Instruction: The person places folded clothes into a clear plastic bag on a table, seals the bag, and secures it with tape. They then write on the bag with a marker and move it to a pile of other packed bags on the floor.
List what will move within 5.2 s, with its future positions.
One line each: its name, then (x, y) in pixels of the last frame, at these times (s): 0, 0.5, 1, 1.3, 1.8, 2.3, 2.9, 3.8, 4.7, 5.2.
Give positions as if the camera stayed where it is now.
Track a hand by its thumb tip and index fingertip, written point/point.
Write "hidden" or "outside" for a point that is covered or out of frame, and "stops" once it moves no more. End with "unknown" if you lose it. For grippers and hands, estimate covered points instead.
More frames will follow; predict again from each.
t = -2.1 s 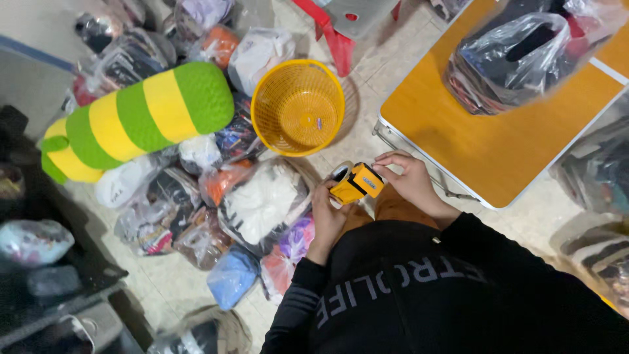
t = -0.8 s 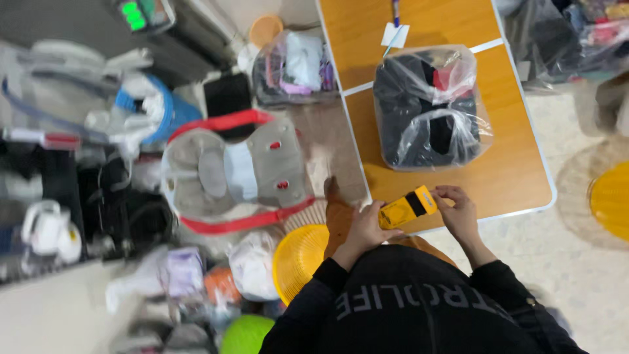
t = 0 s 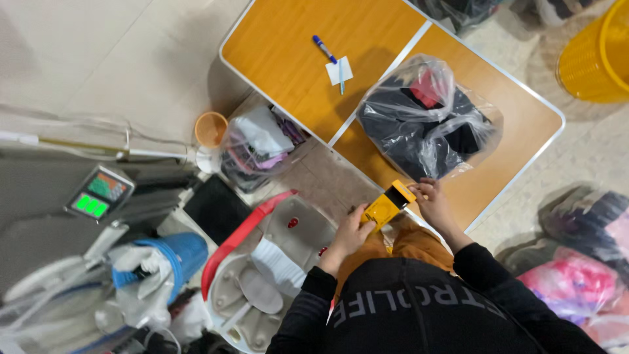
yellow tape dispenser: (387, 206) (349, 166) (325, 116) (322, 108) (321, 115) stops
clear plastic bag of dark clothes: (428, 120) (423, 122) (423, 131) (426, 127) (427, 127) (418, 129) (418, 139) (410, 142) (410, 138) (414, 136)
left hand: (374, 222)/(370, 204) (342, 172)/(339, 158) (325, 128)/(322, 114) (322, 120)/(322, 109) (426, 119)/(434, 79) (385, 57)/(379, 26) (458, 85)/(465, 83) (437, 109)/(448, 102) (413, 137)/(441, 109) (420, 136)/(439, 109)
right hand: (412, 191)/(411, 189) (455, 140)/(477, 103) (514, 159)/(510, 150) (526, 161)/(513, 144) (420, 141)/(437, 125) (434, 138)/(436, 140) (395, 157)/(405, 134) (401, 146)/(414, 137) (421, 140)/(426, 124) (430, 144)/(434, 133)

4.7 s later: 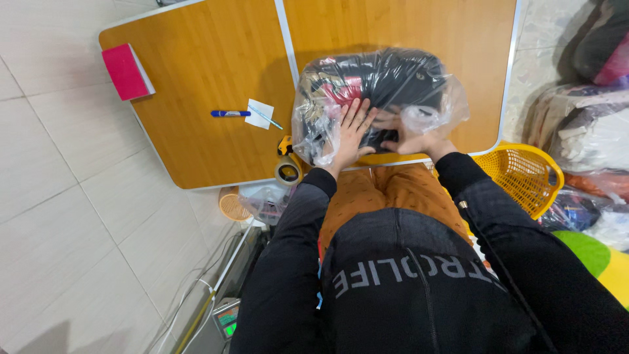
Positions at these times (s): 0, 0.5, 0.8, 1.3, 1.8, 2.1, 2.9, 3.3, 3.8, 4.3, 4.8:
clear plastic bag of dark clothes: (374, 104) (370, 106) (374, 104) (374, 105) (370, 104) (368, 105) (366, 106) (363, 105) (362, 105) (358, 103) (357, 103)
left hand: (374, 151)/(374, 107) (379, 149)/(372, 108) (374, 122)/(378, 99) (376, 128)/(376, 109) (380, 143)/(374, 108) (379, 133)/(376, 109) (366, 130)/(340, 103) (338, 129)/(344, 123) (360, 144)/(353, 124) (356, 133)/(353, 122) (354, 117)/(356, 110)
right hand: (384, 147)/(374, 125) (394, 150)/(388, 130) (373, 149)/(386, 112) (375, 146)/(384, 109) (390, 145)/(388, 104) (381, 152)/(368, 132) (393, 139)/(381, 118) (394, 138)/(380, 117) (373, 145)/(377, 113) (368, 127)/(373, 123) (374, 121)/(376, 109)

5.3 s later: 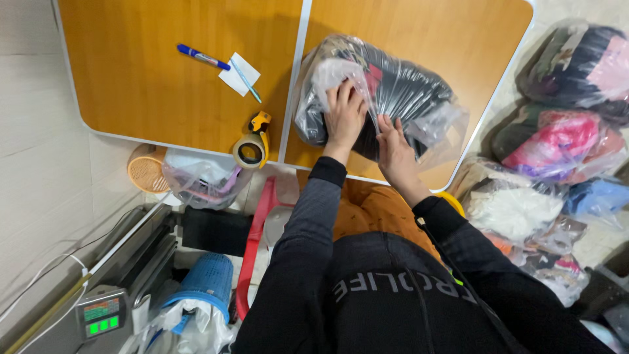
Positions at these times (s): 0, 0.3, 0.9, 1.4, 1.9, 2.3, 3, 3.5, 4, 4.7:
yellow tape dispenser: (254, 142) (254, 142) (254, 142) (254, 142) (254, 142) (251, 138) (358, 170) (378, 100) (371, 145) (345, 192)
clear plastic bag of dark clothes: (375, 100) (377, 97) (382, 100) (378, 102) (374, 103) (375, 100) (383, 104) (382, 104) (379, 106) (382, 113)
left hand: (365, 104)/(362, 96) (360, 92)/(358, 91) (346, 117)/(350, 115) (350, 132)/(356, 104) (243, 134)/(258, 126) (276, 148)/(256, 154) (344, 199)/(349, 189) (378, 111)/(367, 117) (375, 157)/(364, 158) (350, 202)/(337, 207)
right hand: (381, 137)/(382, 124) (366, 135)/(370, 128) (368, 142)/(368, 128) (367, 143)/(367, 128) (367, 144)/(368, 129) (358, 146)/(368, 125) (370, 145)/(370, 124) (365, 146)/(370, 127) (370, 143)/(371, 121) (369, 164)/(377, 136)

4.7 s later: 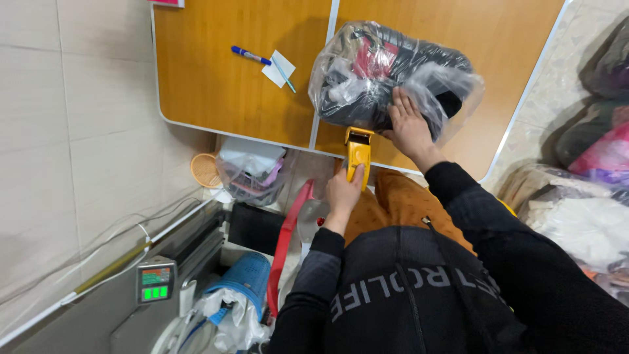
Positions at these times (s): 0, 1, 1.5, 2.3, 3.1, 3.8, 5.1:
yellow tape dispenser: (358, 157) (361, 142) (358, 140) (351, 182) (377, 124) (400, 95) (402, 135)
left hand: (362, 166)/(352, 175) (380, 153)/(370, 163) (380, 146)/(375, 145) (354, 187)/(344, 192) (371, 136)/(378, 141) (391, 110)/(399, 113) (403, 146)/(394, 156)
right hand: (384, 134)/(391, 105) (369, 121)/(377, 132) (361, 131)/(369, 126) (353, 120)/(367, 84) (437, 111)/(453, 92) (433, 110)/(430, 106) (424, 119)/(426, 101)

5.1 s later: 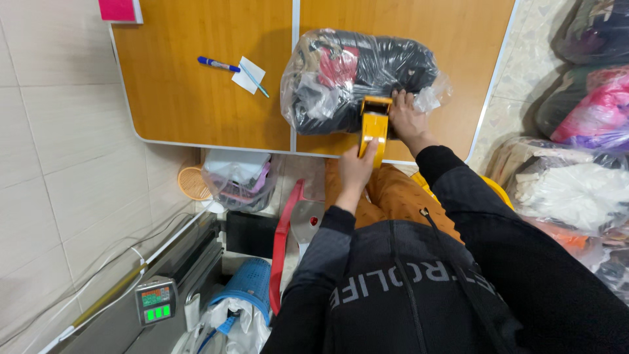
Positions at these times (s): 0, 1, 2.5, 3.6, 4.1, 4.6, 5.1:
yellow tape dispenser: (374, 130) (362, 164) (297, 183) (231, 117) (232, 124) stops
left hand: (377, 140)/(370, 150) (362, 176)/(358, 182) (300, 184)/(295, 197) (248, 123)/(232, 123) (363, 139)/(376, 116) (364, 133)/(356, 97) (339, 173)/(340, 161)
right hand: (398, 108)/(397, 90) (391, 138)/(386, 140) (370, 132)/(386, 129) (348, 84)/(379, 53) (385, 131)/(394, 108) (392, 147)/(396, 124) (372, 161)/(362, 147)

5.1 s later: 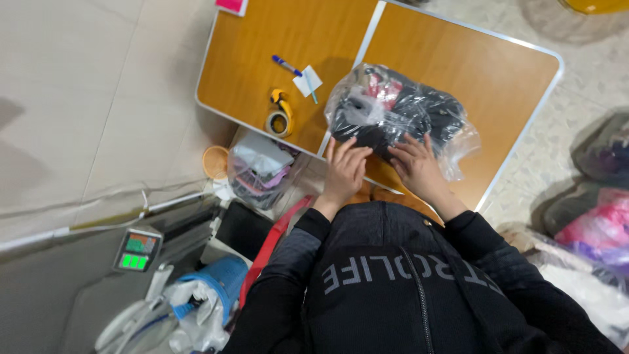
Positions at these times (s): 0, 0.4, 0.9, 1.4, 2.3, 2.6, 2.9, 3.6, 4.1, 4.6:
blue marker: (287, 66) (287, 66) (287, 66) (282, 62) (385, 110) (419, 104) (428, 101) (479, 115) (474, 141) (426, 166)
small blue marker cap: hidden hidden hidden hidden hidden hidden hidden (362, 97) (345, 71) (385, 59)
left hand: (365, 161)/(369, 151) (315, 137)/(315, 132) (287, 76)/(284, 81) (289, 62)/(283, 72) (362, 121)/(350, 123) (397, 117)/(377, 124) (407, 114)/(388, 125) (367, 108)/(362, 94) (352, 80)/(350, 70) (388, 65)/(390, 58)
right hand: (394, 163)/(390, 149) (374, 149)/(370, 137) (331, 93)/(325, 82) (327, 106)/(319, 91) (379, 114)/(375, 110) (415, 109)/(404, 109) (426, 108)/(411, 110) (460, 128)/(475, 131) (459, 156)/(470, 159) (418, 184)/(429, 180)

